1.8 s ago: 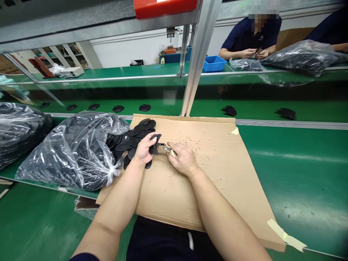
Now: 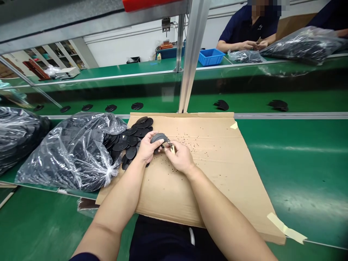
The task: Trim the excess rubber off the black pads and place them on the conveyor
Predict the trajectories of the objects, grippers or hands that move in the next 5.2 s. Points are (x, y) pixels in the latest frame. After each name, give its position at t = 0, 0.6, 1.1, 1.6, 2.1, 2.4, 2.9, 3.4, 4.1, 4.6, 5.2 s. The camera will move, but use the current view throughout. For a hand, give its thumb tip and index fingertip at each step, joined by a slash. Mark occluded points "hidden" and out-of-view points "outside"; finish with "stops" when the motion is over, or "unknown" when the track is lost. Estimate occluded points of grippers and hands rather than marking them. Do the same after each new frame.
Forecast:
cutting pliers with cream handles: (172, 148) (169, 147) (165, 151) (165, 152) (166, 152) (149, 156) (146, 162) (158, 156) (179, 147) (180, 145) (179, 139)
curved black rubber pad: (159, 139) (153, 140) (156, 143) (157, 146) (147, 131) (137, 129) (137, 129) (145, 130) (157, 139) (163, 144) (165, 144)
flat black oval pad: hidden hidden hidden hidden hidden (146, 148) (150, 149) (165, 146) (165, 142) (170, 145) (166, 148)
flat black oval pad: hidden hidden hidden hidden (145, 162) (145, 162) (145, 165) (157, 160) hidden hidden hidden
left hand: (164, 140)/(158, 134) (155, 135)/(155, 133) (159, 137)/(160, 136) (160, 137)/(160, 137) (146, 129)/(146, 127) (139, 127)/(136, 127) (142, 130)/(139, 130) (149, 131)/(147, 130) (164, 140)/(162, 137) (169, 144)/(169, 140) (170, 146)/(167, 141)
right hand: (166, 148)/(166, 147) (166, 150)/(164, 141) (165, 154)/(162, 147) (169, 156)/(163, 150) (163, 154)/(159, 148) (146, 159)/(148, 155) (150, 161)/(147, 161) (162, 157)/(158, 155) (170, 140)/(173, 140) (177, 134)/(175, 136) (172, 136)/(171, 140)

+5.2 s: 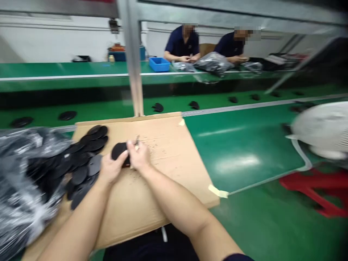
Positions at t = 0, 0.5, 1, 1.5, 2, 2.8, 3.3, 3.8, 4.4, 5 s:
cutting pliers with cream handles: (136, 144) (135, 146) (134, 148) (136, 153) (137, 153) (148, 145) (155, 143) (152, 141) (146, 143) (130, 151)
curved black rubber pad: (119, 152) (118, 149) (121, 149) (113, 150) (120, 153) (103, 110) (100, 111) stops
curved black rubber pad: (158, 107) (158, 107) (158, 107) (158, 107) (158, 107) (158, 107) (158, 107) (127, 93) (123, 143) (88, 146)
flat black oval pad: (125, 155) (125, 152) (121, 150) (116, 150) (123, 153) (103, 109) hidden hidden hidden hidden
left hand: (128, 152)/(125, 148) (129, 149)/(125, 143) (120, 147)/(122, 145) (121, 154)/(107, 146) (122, 153)/(115, 155) (105, 114)/(103, 106) unknown

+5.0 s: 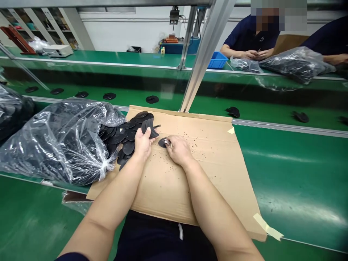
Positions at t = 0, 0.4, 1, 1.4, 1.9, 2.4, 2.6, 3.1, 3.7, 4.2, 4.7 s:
cutting pliers with cream handles: (169, 144) (181, 140) (185, 145) (181, 146) (184, 145) (174, 142) (173, 141) (172, 141) (186, 144) (185, 141) (185, 140)
curved black rubber pad: (150, 128) (153, 130) (163, 136) (164, 138) (163, 135) (160, 136) (161, 136) (161, 136) (169, 142) stops
flat black oval pad: (164, 143) (169, 140) (171, 138) (171, 140) (166, 137) (161, 137) (161, 138) (161, 138) (175, 144) (174, 144) (173, 143)
left hand: (151, 126)/(148, 127) (156, 128)/(154, 127) (170, 138)/(167, 132) (170, 138)/(169, 132) (166, 134)/(164, 129) (162, 133)/(162, 133) (162, 133)/(162, 133) (163, 134)/(162, 132) (176, 143)/(171, 137) stops
right hand: (168, 144)/(166, 141) (173, 140)/(173, 137) (176, 137)/(179, 138) (172, 139)/(171, 141) (178, 135)/(175, 135) (174, 143)/(172, 138) (174, 144)/(171, 140) (176, 146)/(171, 143) (189, 130)/(179, 134) (186, 130)/(178, 134) (184, 131)/(180, 142)

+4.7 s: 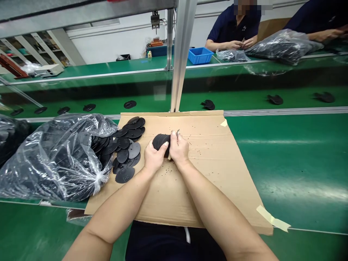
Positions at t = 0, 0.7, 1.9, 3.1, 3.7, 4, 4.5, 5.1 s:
cutting pliers with cream handles: (176, 140) (178, 145) (162, 148) (172, 144) (172, 144) (168, 144) (174, 151) (170, 145)
curved black rubber pad: (160, 144) (157, 140) (152, 143) (141, 140) (142, 137) (144, 138) (164, 139) (159, 141)
flat black oval pad: (165, 145) (163, 143) (154, 144) (142, 141) (143, 137) (145, 139) (165, 141) (159, 141)
left hand: (167, 143)/(161, 138) (162, 141)/(159, 134) (154, 140)/(157, 135) (145, 137)/(151, 132) (146, 138)/(148, 130) (147, 138)/(151, 131) (162, 142)/(160, 130) (157, 142)/(160, 139)
right hand: (173, 132)/(172, 143) (171, 136)/(169, 134) (160, 149)/(160, 149) (164, 140)/(163, 139) (163, 142)/(162, 140) (160, 146)/(159, 139) (165, 142)/(165, 144) (163, 144)/(160, 142)

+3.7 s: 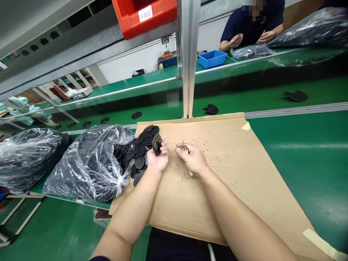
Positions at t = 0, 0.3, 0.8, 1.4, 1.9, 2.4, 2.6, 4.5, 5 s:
cutting pliers with cream handles: (186, 151) (182, 151) (189, 158) (184, 152) (191, 158) (192, 157) (192, 158) (202, 148) (199, 147)
curved black rubber pad: (157, 144) (159, 145) (178, 146) (173, 148) (173, 148) (175, 151) (176, 151) (150, 112) (150, 112)
curved black rubber pad: (211, 109) (211, 109) (211, 109) (211, 109) (211, 109) (211, 109) (211, 109) (194, 105) (189, 139)
flat black oval pad: (158, 145) (159, 146) (178, 148) (173, 149) (175, 149) (177, 151) (178, 151) hidden hidden
left hand: (160, 146)/(162, 138) (161, 145)/(165, 139) (176, 149)/(174, 137) (171, 149)/(174, 146) (173, 151)/(167, 146) (171, 153)/(172, 151) (173, 154)/(173, 151) (182, 110)/(181, 110) (181, 148)/(183, 146)
right hand: (177, 149)/(176, 147) (174, 153)/(173, 146) (179, 149)/(179, 151) (177, 151)/(174, 149) (182, 146)/(183, 147) (185, 149)/(182, 146) (185, 148)/(183, 145) (194, 142)/(200, 139) (190, 139)/(190, 139)

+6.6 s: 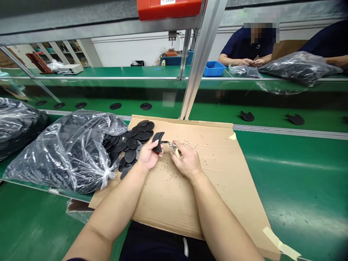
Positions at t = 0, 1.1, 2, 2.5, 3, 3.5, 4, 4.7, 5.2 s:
cutting pliers with cream handles: (175, 149) (170, 153) (168, 157) (170, 158) (173, 148) (149, 143) hidden hidden hidden
curved black rubber pad: (158, 142) (159, 143) (159, 148) (161, 148) (139, 130) (131, 133) (127, 138) (125, 136) (125, 139)
left hand: (160, 141)/(159, 139) (159, 137)/(158, 137) (162, 140)/(163, 140) (164, 140)/(164, 142) (137, 130)/(136, 132) (131, 131)/(132, 131) (125, 132)/(127, 133) (125, 137)/(126, 134) (123, 135)/(124, 137)
right hand: (173, 152)/(172, 141) (171, 159)/(166, 146) (171, 162)/(165, 150) (172, 164)/(165, 159) (166, 152)/(167, 148) (146, 149)/(146, 147) (141, 152)/(143, 150) (135, 157)/(137, 152) (136, 166)/(140, 154)

